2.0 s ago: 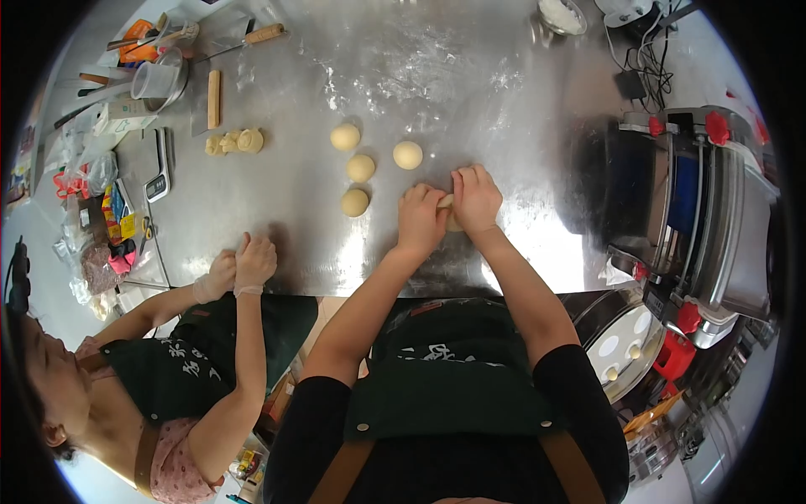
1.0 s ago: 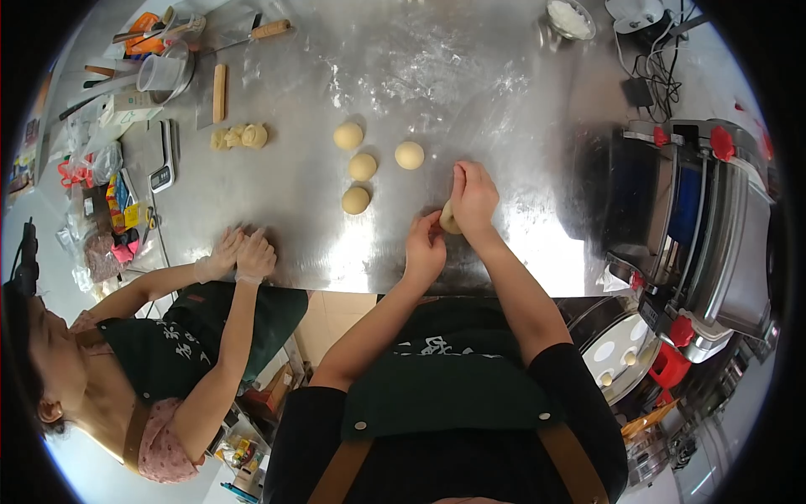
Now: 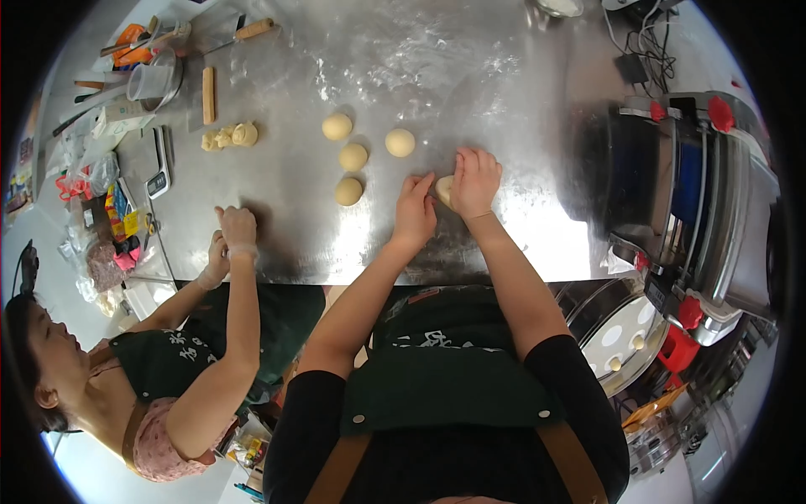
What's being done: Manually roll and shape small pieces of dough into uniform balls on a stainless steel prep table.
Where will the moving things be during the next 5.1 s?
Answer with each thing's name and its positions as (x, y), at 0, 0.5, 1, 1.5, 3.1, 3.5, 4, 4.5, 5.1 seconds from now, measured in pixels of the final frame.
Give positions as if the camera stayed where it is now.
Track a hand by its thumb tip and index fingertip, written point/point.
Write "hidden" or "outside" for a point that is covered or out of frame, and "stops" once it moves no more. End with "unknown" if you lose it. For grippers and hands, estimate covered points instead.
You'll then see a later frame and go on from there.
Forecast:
pale yellow dough piece: (446, 190) (443, 207) (444, 213) (458, 210) (469, 203) (467, 206) (467, 213) (470, 220) (472, 221)
left hand: (430, 199)/(433, 177) (434, 219)/(443, 202) (438, 222)/(448, 200) (445, 215)/(454, 193) (457, 238)/(461, 197) (452, 221)/(463, 186) (454, 236)/(463, 195) (453, 243)/(460, 204) (456, 248)/(465, 209)
right hand: (457, 162)/(460, 153) (454, 172)/(456, 165) (457, 177)/(459, 168) (474, 181)/(474, 172) (487, 180)/(488, 171) (491, 182)/(494, 172) (494, 186)/(496, 178) (497, 195)/(499, 186) (499, 200)/(502, 188)

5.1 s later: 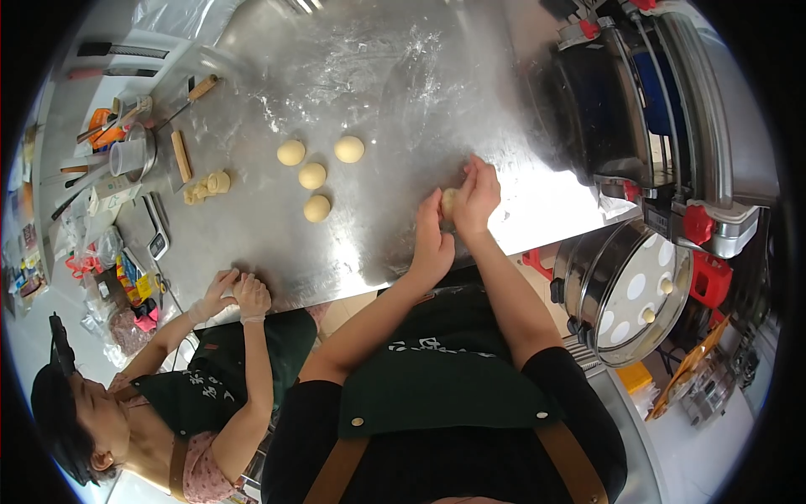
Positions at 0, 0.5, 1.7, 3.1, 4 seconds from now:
left hand: (442, 233)/(440, 192) (438, 223)/(429, 182) (440, 218)/(450, 179) (438, 224)/(435, 181) (443, 233)/(442, 187)

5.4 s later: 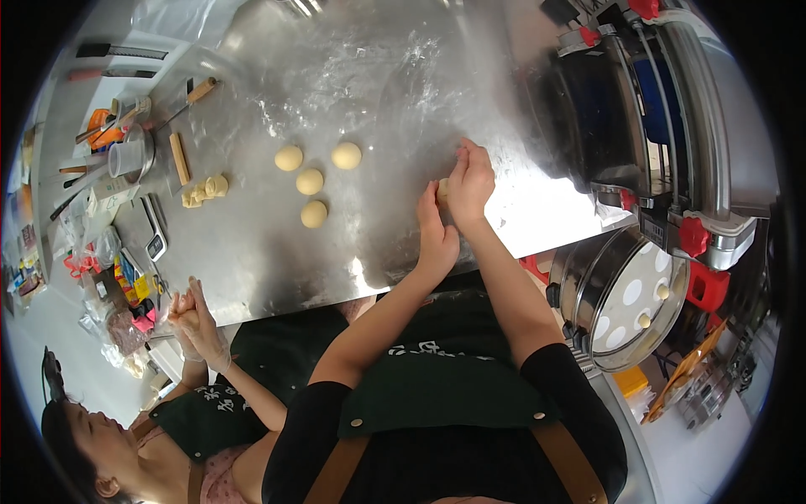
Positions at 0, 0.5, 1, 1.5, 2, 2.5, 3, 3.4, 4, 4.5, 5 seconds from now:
pale yellow dough piece: (445, 192) (446, 193) (448, 199) (452, 209) (461, 217) (445, 194) (451, 197) (456, 199) (462, 220) (445, 178) (443, 185)
left hand: (446, 227)/(434, 183) (438, 221)/(430, 180) (442, 227)/(439, 184) (444, 237)/(446, 195) (450, 237)/(456, 197) (443, 227)/(435, 181) (448, 232)/(446, 186) (446, 234)/(446, 190) (452, 257)/(453, 213) (443, 221)/(432, 173) (443, 219)/(439, 174)
right hand: (459, 159)/(459, 143) (462, 161)/(462, 146) (466, 172)/(466, 154) (471, 182)/(474, 163) (480, 187)/(483, 171) (466, 154)/(466, 139) (470, 166)/(470, 150) (475, 174)/(476, 158) (481, 197)/(482, 179) (464, 144)/(464, 129) (464, 152)/(463, 134)

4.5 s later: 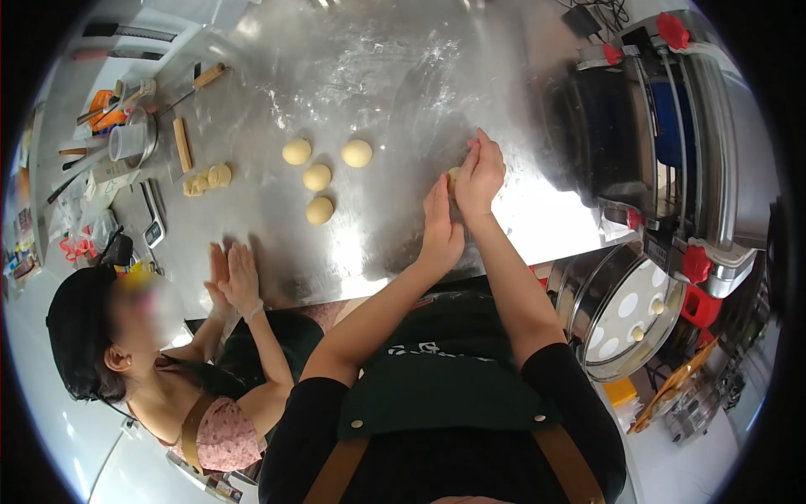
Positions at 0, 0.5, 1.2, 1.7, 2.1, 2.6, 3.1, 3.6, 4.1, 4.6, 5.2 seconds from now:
pale yellow dough piece: (455, 181) (452, 188) (463, 202) (465, 214) (459, 215) (461, 212) (463, 208) (460, 202) (463, 211) (467, 222) (469, 232)
left hand: (449, 224)/(443, 176) (449, 222)/(449, 177) (452, 222)/(450, 178) (457, 256)/(452, 210) (452, 245)/(456, 202) (453, 253)/(459, 211) (451, 243)/(454, 198) (449, 229)/(447, 185) (452, 239)/(454, 195) (453, 252)/(456, 208) (456, 256)/(460, 211)
right hand: (476, 149)/(477, 134) (475, 157)/(476, 139) (489, 171)/(490, 154) (495, 187)/(498, 171) (482, 188)/(487, 170) (486, 195)/(491, 178) (491, 182)/(496, 163) (488, 171)/(494, 155) (489, 185)/(496, 168) (496, 196)/(502, 180) (498, 205)/(502, 188)

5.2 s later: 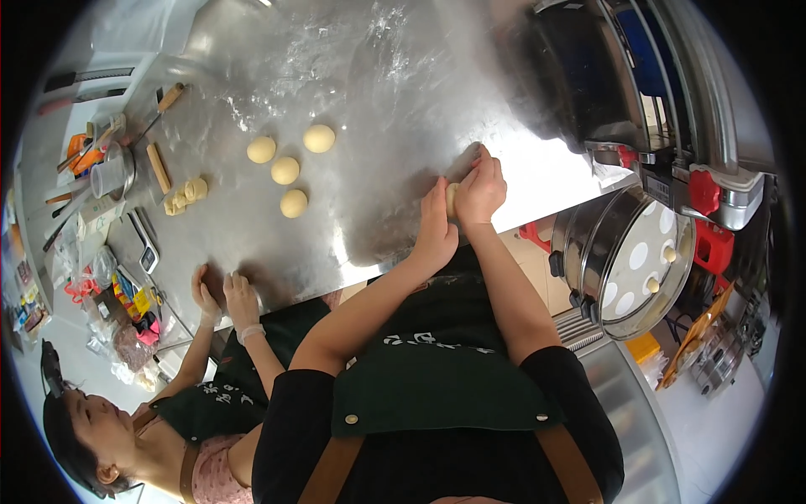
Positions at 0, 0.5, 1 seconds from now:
pale yellow dough piece: (453, 199) (460, 210) (471, 193)
left hand: (444, 226)/(439, 179) (461, 239)/(447, 197) (475, 208)/(470, 178)
right hand: (479, 166)/(481, 148) (489, 176)/(490, 158) (478, 190)/(480, 157)

